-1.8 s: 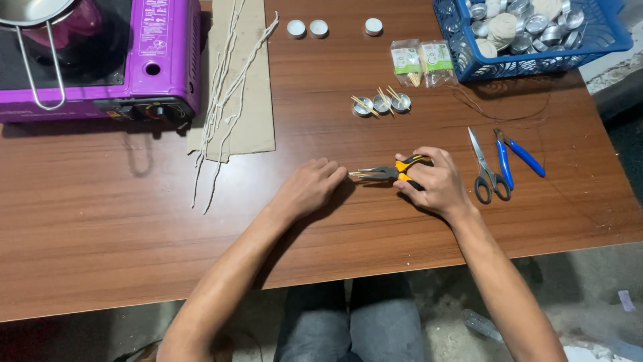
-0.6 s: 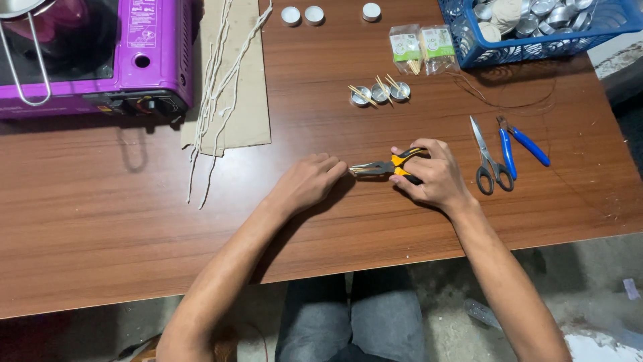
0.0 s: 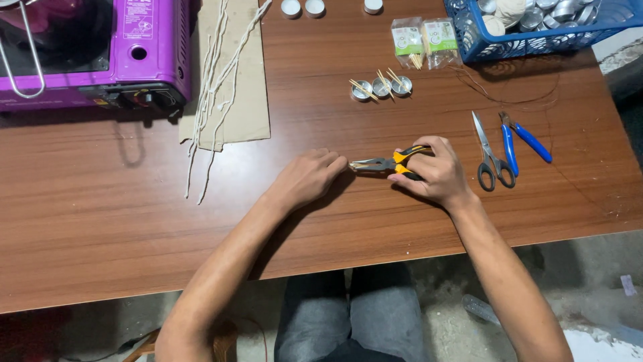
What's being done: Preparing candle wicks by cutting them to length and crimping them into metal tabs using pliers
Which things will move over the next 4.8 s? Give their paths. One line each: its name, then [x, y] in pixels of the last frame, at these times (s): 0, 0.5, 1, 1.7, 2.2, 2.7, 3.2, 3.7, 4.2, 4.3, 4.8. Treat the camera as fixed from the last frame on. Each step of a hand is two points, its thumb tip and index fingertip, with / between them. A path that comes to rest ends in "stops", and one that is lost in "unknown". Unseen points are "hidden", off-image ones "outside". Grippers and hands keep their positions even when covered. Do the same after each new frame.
right hand: [392, 172]/[409, 171] [386, 174]/[398, 141] [385, 175]/[399, 153] stops

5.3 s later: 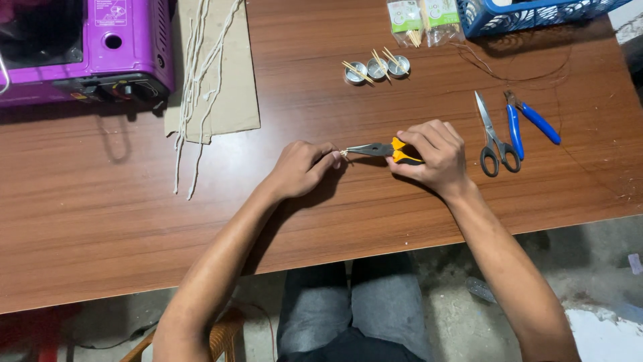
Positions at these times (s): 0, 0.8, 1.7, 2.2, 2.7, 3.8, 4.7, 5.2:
yellow and black needle-nose pliers: [393, 150] [393, 150] [394, 149] [416, 123] [427, 114] stops
toothpick pair with wick and tab: [345, 153] [342, 150] [341, 147] [348, 150] [352, 152] [357, 160] [360, 162] [363, 159]
left hand: [337, 154]/[338, 164] [335, 153]/[337, 166] [334, 149]/[336, 161] [342, 151]/[345, 163] [342, 155]/[341, 169] [351, 161]/[348, 174] [354, 164]/[348, 175] [346, 166]/[345, 165]
right hand: [385, 156]/[400, 137] [384, 159]/[402, 133] [387, 155]/[402, 135] [405, 131]/[429, 118] [411, 120]/[438, 113] [361, 163]/[361, 166] [364, 159]/[366, 165] [369, 161]/[372, 168]

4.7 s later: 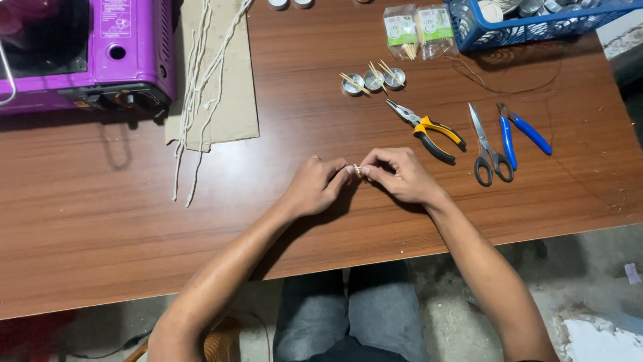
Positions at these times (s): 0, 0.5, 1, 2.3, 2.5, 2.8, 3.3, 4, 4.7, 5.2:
yellow and black needle-nose pliers: [421, 125] [421, 125] [421, 125] [421, 125] [421, 125] [423, 125] [439, 135] [371, 189] stops
toothpick pair with wick and tab: [358, 170] [361, 168] [363, 169] [352, 160] [352, 151] [349, 146] stops
left hand: [352, 173]/[346, 183] [344, 174]/[343, 173] [343, 177]/[345, 176] [345, 155]/[345, 173] [340, 153]/[341, 169] [334, 148]/[340, 164] [333, 148]/[340, 163] [333, 152]/[338, 165] stops
right hand: [362, 168]/[364, 174] [367, 169]/[370, 177] [366, 170]/[369, 178] [361, 163]/[357, 152] [401, 136]/[421, 114] [415, 140]/[436, 131] [453, 136]/[432, 148] [371, 200]/[367, 211] [371, 200]/[369, 217] [366, 204]/[363, 189]

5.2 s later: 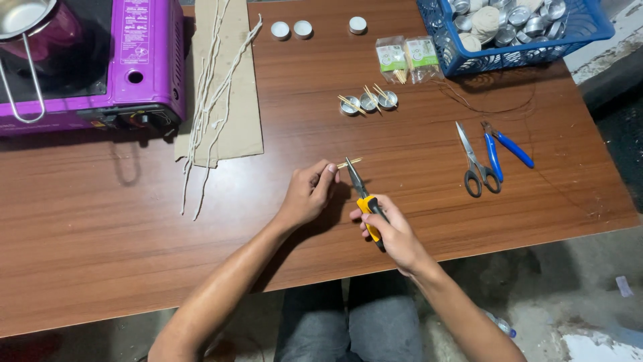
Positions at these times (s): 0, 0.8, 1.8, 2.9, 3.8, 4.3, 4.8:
left hand: [332, 165]/[338, 184] [335, 166]/[341, 186] [335, 164]/[337, 185] [334, 165]/[339, 186] [330, 162]/[333, 183] [330, 163]/[339, 182] [321, 157]/[328, 177]
right hand: [364, 217]/[361, 203] [355, 221]/[352, 213] [357, 225]/[340, 216] [351, 222]/[350, 214] [351, 221]/[342, 216] [352, 220]/[352, 212] [363, 218]/[349, 213]

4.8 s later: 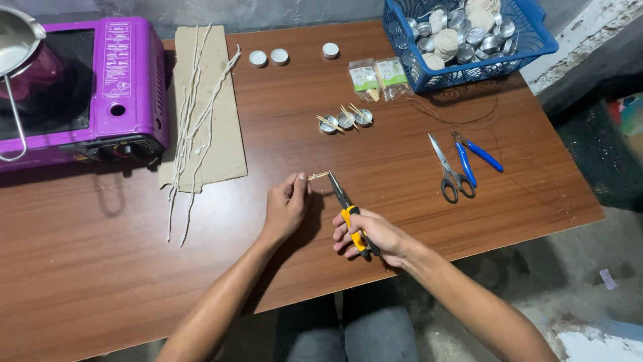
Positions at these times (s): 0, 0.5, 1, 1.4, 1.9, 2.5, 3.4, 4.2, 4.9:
yellow and black needle-nose pliers: [349, 211] [411, 173] [416, 160] stops
aluminum tealight cup: hidden hidden hidden hidden hidden hidden hidden [465, 52] [339, 155]
right hand: [347, 231]/[334, 227] [405, 184]/[414, 155] [405, 167]/[409, 151] [376, 160]/[376, 150] [451, 54]/[464, 54] [425, 52]/[451, 72] [423, 58]/[449, 59] [457, 46]/[458, 41] [340, 178]/[334, 166]

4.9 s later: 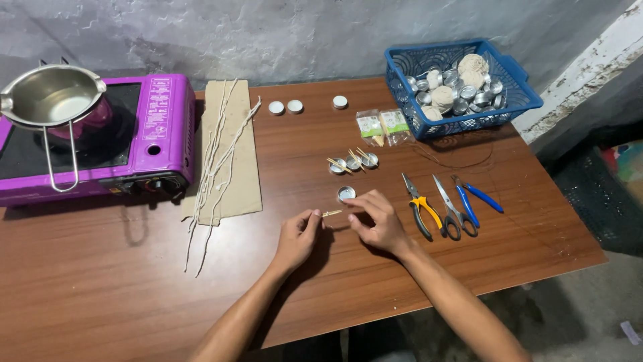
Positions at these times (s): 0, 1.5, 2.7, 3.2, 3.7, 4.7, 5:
toothpick pair with wick and tab: [329, 213] [344, 195] [323, 183] [316, 174] [318, 172] stops
aluminum tealight cup: [347, 194] [345, 195] [323, 182] [316, 174] [318, 172] [319, 166] [319, 166]
left hand: [319, 212]/[325, 227] [320, 214]/[325, 227] [262, 188]/[272, 199] stops
right hand: [347, 215]/[342, 204] [356, 201]/[354, 193] [320, 193]/[330, 181] [313, 183]/[328, 175] [316, 182]/[331, 179] [323, 185]/[337, 181] [357, 197]/[369, 200]

